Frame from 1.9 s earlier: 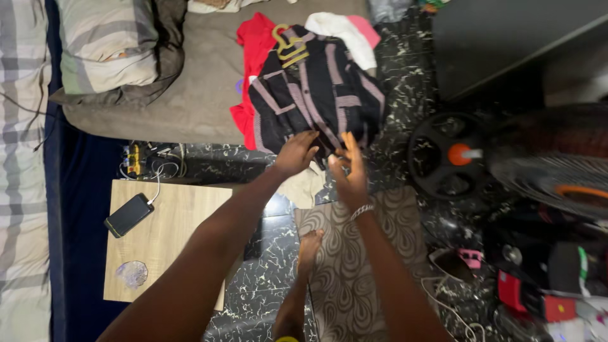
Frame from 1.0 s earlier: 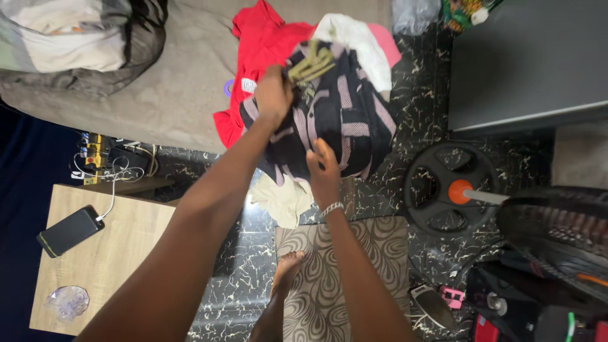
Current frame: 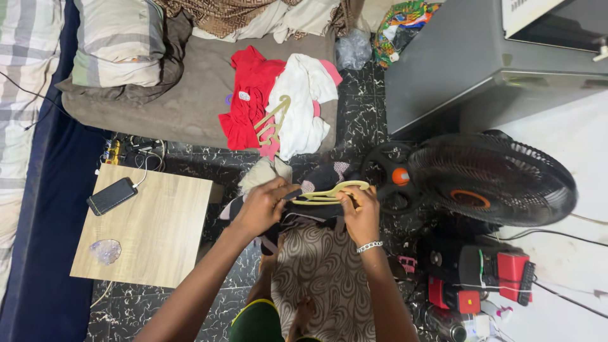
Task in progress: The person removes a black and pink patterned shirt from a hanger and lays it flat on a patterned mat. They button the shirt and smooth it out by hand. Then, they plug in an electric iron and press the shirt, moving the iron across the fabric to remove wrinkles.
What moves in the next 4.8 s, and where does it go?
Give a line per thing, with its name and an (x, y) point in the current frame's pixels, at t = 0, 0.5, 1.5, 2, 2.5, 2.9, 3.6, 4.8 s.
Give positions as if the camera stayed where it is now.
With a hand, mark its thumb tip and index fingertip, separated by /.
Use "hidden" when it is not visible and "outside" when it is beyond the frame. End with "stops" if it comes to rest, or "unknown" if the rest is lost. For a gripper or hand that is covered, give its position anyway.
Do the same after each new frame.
black and pink patterned shirt: (299, 201) (313, 231) (251, 250) (270, 240) (309, 295) outside (327, 273) (328, 242)
yellowish plastic hanger: (328, 196) (355, 236) (301, 157) (289, 114) (289, 114) hidden hidden hidden
left hand: (281, 203)/(297, 186) (281, 227)/(295, 212) (268, 244)/(269, 235) (271, 254)/(276, 244) outside/(295, 336) outside (309, 271)/(300, 258) (317, 300)/(311, 269)
right hand: (338, 195)/(342, 190) (374, 241)/(377, 238) (315, 152)/(314, 153) (309, 252)/(313, 226) (344, 283)/(343, 274) outside (350, 261)/(360, 253) (337, 283)/(351, 253)

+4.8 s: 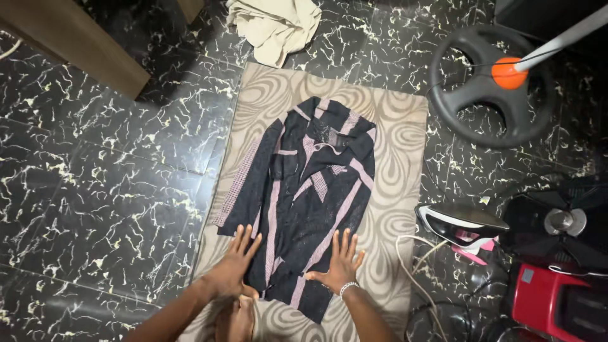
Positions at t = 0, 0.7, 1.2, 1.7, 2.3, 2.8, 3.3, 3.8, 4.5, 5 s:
black and pink patterned shirt: (302, 204) (299, 188) (303, 210) (296, 210) (305, 205) (302, 222) (306, 228) (304, 236) (306, 222) (306, 221)
left hand: (256, 300)/(260, 238) (234, 279)/(243, 263) (227, 225)/(209, 201) (218, 169)/(206, 166) (268, 315)/(267, 279) (219, 318)/(220, 306) (205, 318)/(196, 293) (269, 328)/(270, 316) (287, 245)/(287, 249) (295, 231)/(292, 229)
right hand: (306, 283)/(341, 235) (310, 278)/(316, 278) (401, 278)/(407, 274) (371, 193)/(372, 190) (312, 287)/(339, 265) (352, 314)/(361, 315) outside (288, 315)/(289, 315) (305, 247)/(310, 249) (306, 237)/(307, 236)

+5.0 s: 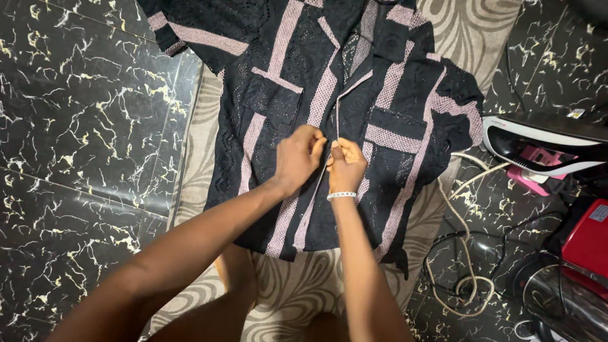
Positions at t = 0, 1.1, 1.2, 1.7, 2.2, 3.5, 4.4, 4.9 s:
black and pink patterned shirt: (333, 123) (333, 127) (332, 129) (333, 129) (334, 129) (324, 133) (327, 126) (319, 125)
left hand: (320, 140)/(316, 137) (321, 144)/(324, 145) (321, 144)/(325, 143) (320, 145)/(326, 144) (324, 144)/(327, 141) (298, 186)/(300, 180) (309, 172)/(304, 176) (343, 37)/(311, 18)
right hand: (333, 144)/(333, 143) (333, 148)/(333, 145) (333, 150)/(333, 147) (333, 151)/(333, 147) (328, 152)/(332, 153) (305, 191)/(316, 188) (320, 180)/(320, 176) (354, 63)/(360, 66)

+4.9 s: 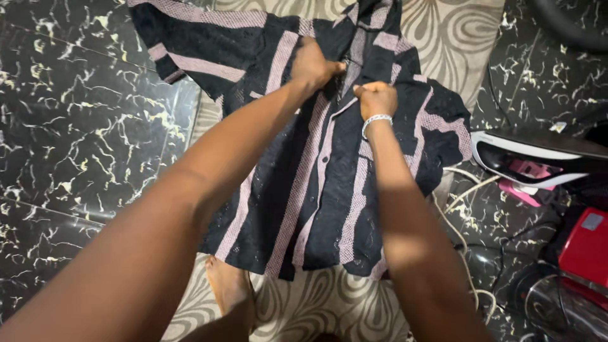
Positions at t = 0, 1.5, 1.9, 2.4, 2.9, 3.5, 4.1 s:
left hand: (342, 64)/(310, 48) (291, 205)/(294, 199) (303, 197)/(294, 194) (303, 199)/(305, 193) stops
right hand: (354, 87)/(361, 90) (315, 210)/(322, 209) (312, 200)/(324, 200) (311, 202)/(317, 195) (322, 200)/(321, 192) (317, 199)/(318, 196) (319, 202)/(320, 198)

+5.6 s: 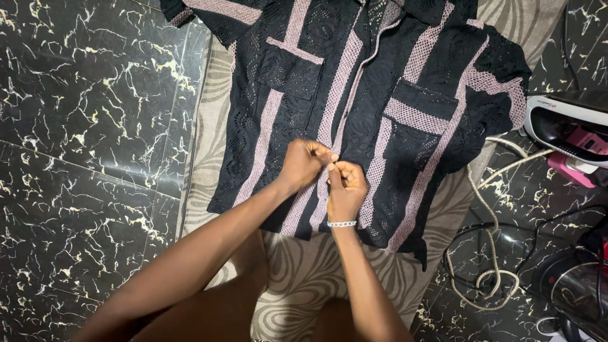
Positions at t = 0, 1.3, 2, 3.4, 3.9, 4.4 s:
left hand: (332, 155)/(332, 155) (310, 182)/(305, 180) (320, 179)/(318, 185) (324, 178)/(319, 189) (317, 184)/(306, 183) (346, 165)/(331, 174)
right hand: (331, 166)/(335, 166) (337, 202)/(340, 196) (333, 187)/(335, 185) (324, 190)/(326, 189) (358, 188)/(350, 184) (315, 219)/(302, 209)

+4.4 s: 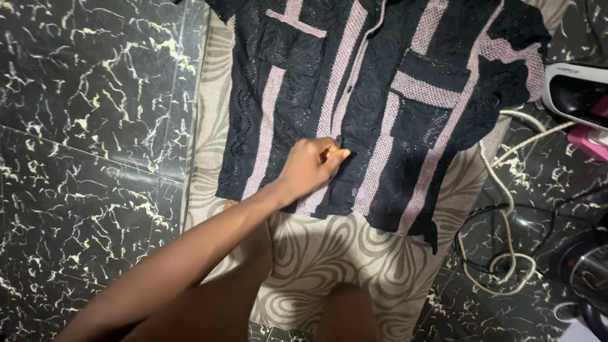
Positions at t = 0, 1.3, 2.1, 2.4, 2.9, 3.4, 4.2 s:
black and pink patterned shirt: (350, 87) (333, 96) (344, 101) (348, 100) (343, 99) stops
left hand: (346, 153)/(331, 163) (247, 155)/(245, 154) (268, 194)/(262, 172) (302, 209)/(304, 200) (316, 206)/(317, 198) (298, 209)/(304, 201) (290, 221)/(307, 211)
right hand: (320, 209)/(306, 200) (406, 215)/(402, 223) (346, 249)/(364, 227) (365, 216)/(364, 212) (350, 209)/(351, 210) (381, 222)/(391, 213) (377, 230)/(371, 219)

